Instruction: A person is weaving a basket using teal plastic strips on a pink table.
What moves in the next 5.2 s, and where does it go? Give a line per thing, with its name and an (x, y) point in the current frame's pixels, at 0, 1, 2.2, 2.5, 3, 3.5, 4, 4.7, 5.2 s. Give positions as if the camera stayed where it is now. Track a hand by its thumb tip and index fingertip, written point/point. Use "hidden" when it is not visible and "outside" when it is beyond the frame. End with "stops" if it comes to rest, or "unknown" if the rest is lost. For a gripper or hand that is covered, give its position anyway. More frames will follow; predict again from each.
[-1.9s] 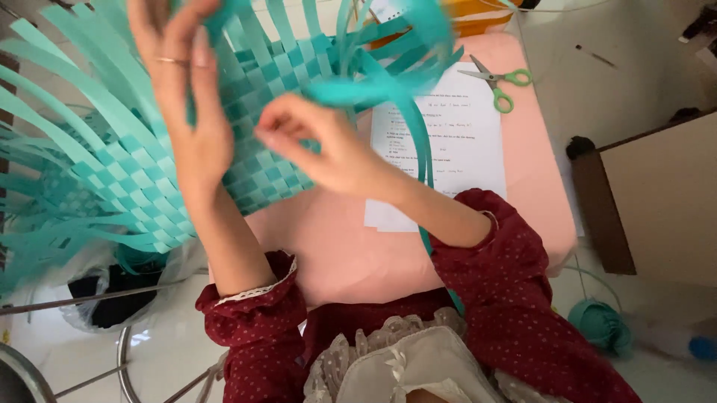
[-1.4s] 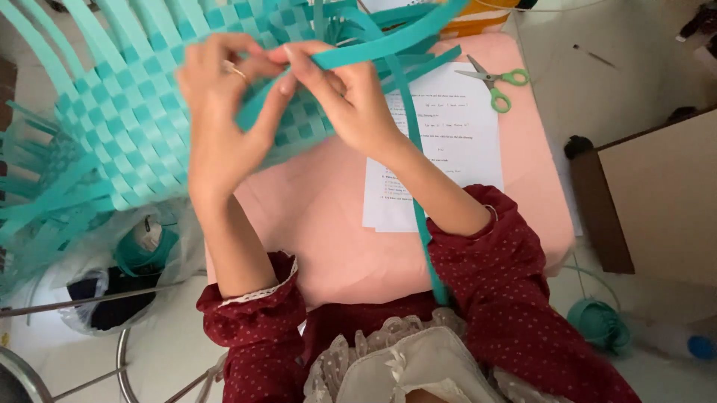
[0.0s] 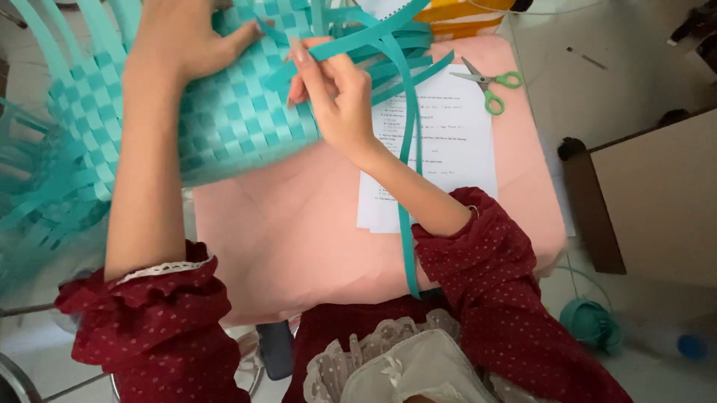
teal woven basket: (207, 101) (227, 140) (198, 144) (203, 144) stops
long teal plastic strip: (364, 37) (433, 44) (403, 248) (425, 191) (430, 191) (434, 213) (437, 147) (444, 101) (434, 77)
left hand: (258, 27)/(228, 11) (256, 49)/(232, 97) (231, 45)/(211, 93) (237, 45)/(215, 96) (228, 46)/(207, 96) (235, 53)/(213, 100) (288, 75)/(213, 84) (285, 64)/(215, 92) (280, 62)/(210, 95)
right hand: (300, 59)/(291, 70) (320, 40)/(312, 58) (283, 99)/(282, 100) (317, 61)/(308, 73) (289, 65)/(292, 73) (297, 61)/(309, 71) (289, 91)/(298, 96) (296, 71)/(290, 85) (295, 75)/(307, 96)

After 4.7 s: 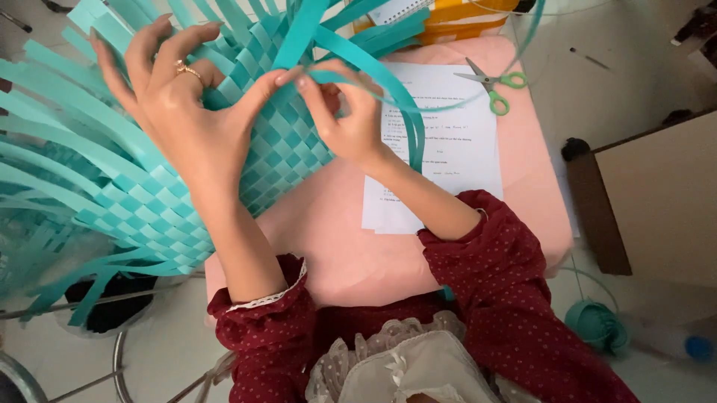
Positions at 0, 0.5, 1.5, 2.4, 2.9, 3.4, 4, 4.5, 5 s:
teal woven basket: (213, 151) (213, 153) (211, 153) (208, 153) (209, 153) (211, 152) (215, 153) (212, 151) (197, 153)
long teal plastic strip: (454, 106) (443, 82) (468, 138) (436, 76) (417, 68) (408, 66) (405, 69) (392, 58) (328, 81)
left hand: (294, 70)/(224, 98) (290, 68)/(219, 102) (294, 70)/(216, 105) (284, 75)/(218, 106) (284, 78)/(222, 99) (284, 77)/(222, 99) (292, 88)/(231, 102) (256, 60)/(228, 95) (256, 60)/(228, 95)
right hand: (305, 77)/(298, 91) (303, 81)/(316, 102) (309, 85)/(315, 106) (305, 66)/(320, 116) (310, 68)/(339, 113) (303, 73)/(301, 94) (330, 61)/(327, 93) (314, 64)/(314, 82) (282, 153)/(289, 151)

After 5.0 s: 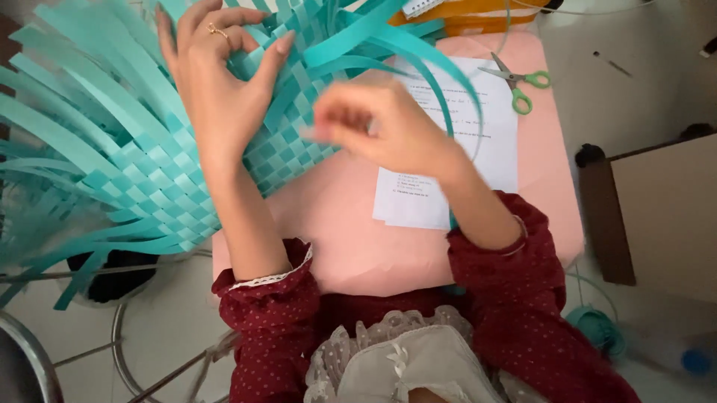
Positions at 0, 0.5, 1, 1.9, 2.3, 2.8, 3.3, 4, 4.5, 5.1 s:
teal woven basket: (218, 129) (229, 127) (229, 128) (245, 147) (236, 148) (250, 151) (265, 138) (269, 143) (260, 151) (259, 148)
long teal plastic strip: (364, 62) (401, 88) (425, 81) (431, 204) stops
left hand: (287, 34)/(255, 70) (286, 36)/(280, 76) (279, 33)/(282, 68) (323, 78)/(303, 111) (346, 81)/(297, 89) (354, 122)/(330, 151) (380, 124)/(338, 49) (381, 91)/(395, 83) (376, 74)/(385, 72) (381, 82)/(383, 85)
right hand: (309, 135)/(315, 133) (299, 121)/(304, 126) (295, 101)/(310, 109) (318, 38)/(343, 37) (309, 70)/(353, 79) (324, 86)/(368, 99) (384, 123)/(364, 101) (382, 151)/(380, 158) (375, 149)/(382, 148) (376, 149)/(372, 148)

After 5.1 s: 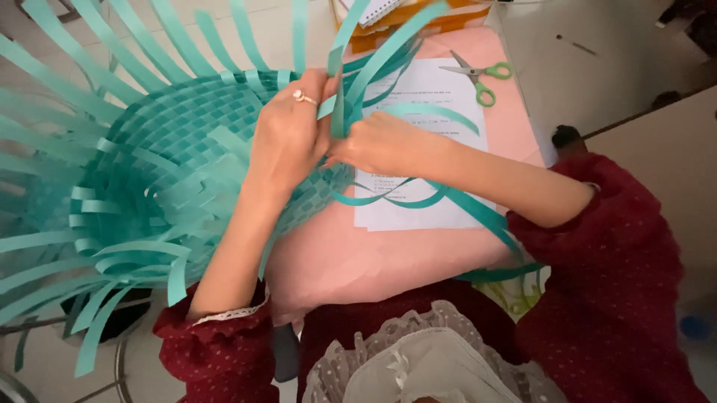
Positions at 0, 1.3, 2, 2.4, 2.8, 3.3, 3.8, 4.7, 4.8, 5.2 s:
teal woven basket: (213, 174) (209, 171) (198, 170) (198, 170) (198, 170) (198, 170) (220, 187) (229, 179) (217, 181) (221, 178)
long teal plastic strip: (387, 195) (387, 195) (387, 195) (387, 195) (359, 260) (369, 230) (404, 200) (373, 230) (370, 233) (352, 251)
left hand: (323, 96)/(325, 99) (340, 107)/(334, 120) (212, 337)/(209, 334) (279, 241)/(201, 260) (231, 243)/(176, 260) (256, 269)/(258, 273) (226, 295)/(217, 297) (228, 322)/(194, 292) (233, 325)/(191, 288) (237, 239)/(203, 208)
right hand: (337, 159)/(334, 159) (345, 170)/(342, 173) (329, 311)/(325, 297) (375, 262)/(382, 231) (398, 269)/(403, 254) (404, 246)/(403, 219) (492, 162)/(510, 145) (306, 337)/(293, 311) (293, 311)/(284, 289) (319, 280)/(335, 272)

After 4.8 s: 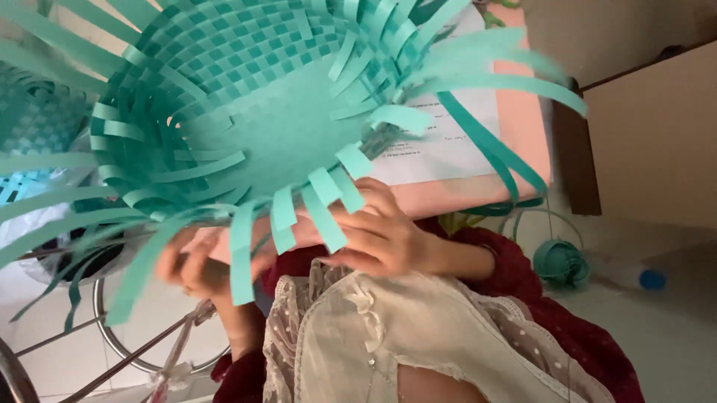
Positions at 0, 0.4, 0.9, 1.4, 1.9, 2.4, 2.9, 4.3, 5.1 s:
teal woven basket: (244, 106) (236, 106) (223, 98) (236, 95) (259, 86) (257, 72) (271, 89) (290, 102) (293, 101)
long teal plastic strip: (449, 161) (438, 179) (389, 184) (402, 171) (417, 143) (449, 121) (462, 126) (429, 82) (431, 78)
left hand: (256, 272)/(204, 236) (255, 180)/(206, 146) (266, 195)/(244, 178) (325, 133)/(255, 138) (331, 109)/(263, 111) (285, 68)/(320, 75) (362, 97)/outside (357, 82)/(357, 78) (361, 81)/(364, 73)
right hand: (332, 253)/(320, 231) (353, 221)/(365, 212) (393, 186)/(396, 189) (382, 152)/(391, 152) (380, 133)/(382, 144) (415, 120)/(423, 123) (430, 114)/(421, 118) (392, 87)/(418, 98) (395, 78)/(412, 89)

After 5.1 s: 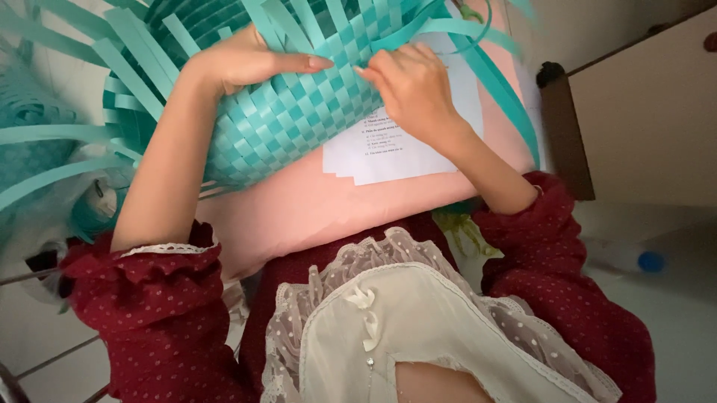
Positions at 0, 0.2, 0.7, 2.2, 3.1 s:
long teal plastic strip: (387, 62) (383, 61) (383, 81) hidden (284, 123)
left hand: (325, 68)/(332, 62) (322, 65)/(327, 67) (321, 65)/(325, 66) (323, 73)/(316, 74) (307, 70)/(286, 78)
right hand: (363, 67)/(383, 78) (355, 66)/(379, 81) (365, 79)/(377, 66) (334, 96)/(334, 105) (306, 131)/(310, 102)

